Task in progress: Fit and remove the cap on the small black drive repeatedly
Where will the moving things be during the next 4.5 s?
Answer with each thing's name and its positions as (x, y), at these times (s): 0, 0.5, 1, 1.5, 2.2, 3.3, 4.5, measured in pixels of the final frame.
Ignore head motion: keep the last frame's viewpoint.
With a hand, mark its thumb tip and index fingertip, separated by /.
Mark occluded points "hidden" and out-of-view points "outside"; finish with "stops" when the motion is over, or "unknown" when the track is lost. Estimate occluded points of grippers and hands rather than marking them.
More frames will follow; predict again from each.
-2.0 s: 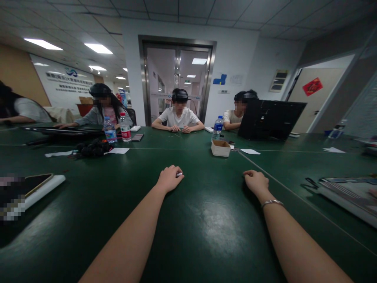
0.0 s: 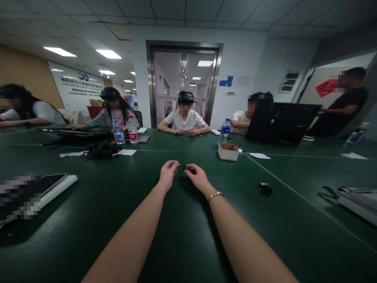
left hand: (179, 162)/(178, 163) (184, 168)/(183, 165) (184, 168)/(183, 167) (185, 168)/(183, 171) (185, 169)/(184, 167) (183, 167)/(181, 174) (185, 169)/(184, 168)

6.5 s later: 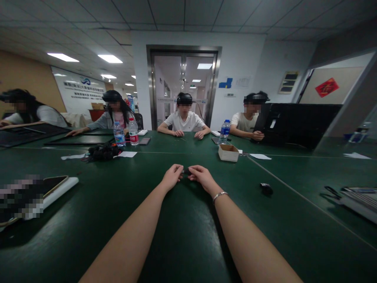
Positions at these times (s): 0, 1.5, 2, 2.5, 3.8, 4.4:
left hand: (183, 169)/(184, 168) (246, 235)/(258, 222) unknown

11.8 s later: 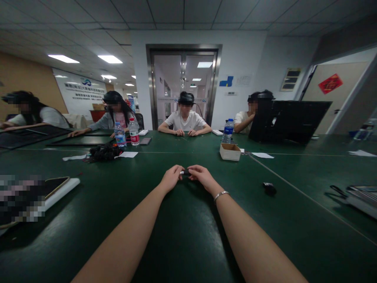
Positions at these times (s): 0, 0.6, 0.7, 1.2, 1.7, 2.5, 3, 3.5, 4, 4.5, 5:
small black drive: (186, 171) (186, 172) (186, 171) (181, 165) hidden hidden hidden hidden (72, 191) stops
small black drive: (269, 188) (269, 188) (269, 188) (269, 188) (269, 188) (229, 181) (184, 176) stops
small silver cap: (181, 172) (182, 172) (182, 172) (178, 161) (145, 169) (86, 183) hidden hidden hidden (92, 180) hidden
left hand: (182, 168)/(184, 171) (182, 167)/(185, 171) (182, 167)/(184, 171) (173, 156)/(181, 157) (142, 169)/(139, 173) (91, 180)/(86, 186) (91, 184)/(87, 187) unknown
right hand: (188, 171)/(187, 169) (188, 171)/(187, 169) (188, 171)/(187, 169) (185, 165)/(184, 165) (207, 172)/(206, 171) (228, 182)/(226, 181) (182, 178)/(181, 177) (182, 175)/(180, 175) (181, 176)/(179, 176) (184, 174)/(184, 174) (181, 174)/(183, 176)

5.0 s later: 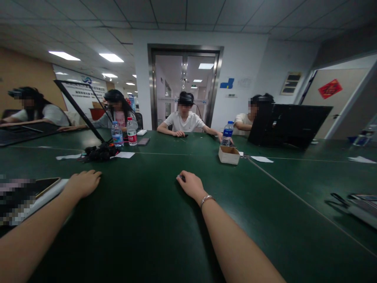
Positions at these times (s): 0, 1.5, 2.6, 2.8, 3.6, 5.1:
left hand: (100, 177)/(101, 174) (182, 170)/(184, 172) (179, 171)/(180, 168) (180, 171)/(181, 169) (181, 167)/(180, 172) (183, 170)/(182, 168)
right hand: (177, 177)/(179, 179) (182, 174)/(182, 176) (183, 173)/(182, 169) (185, 171)/(183, 168) (187, 172)/(187, 168) (187, 171)/(187, 168)

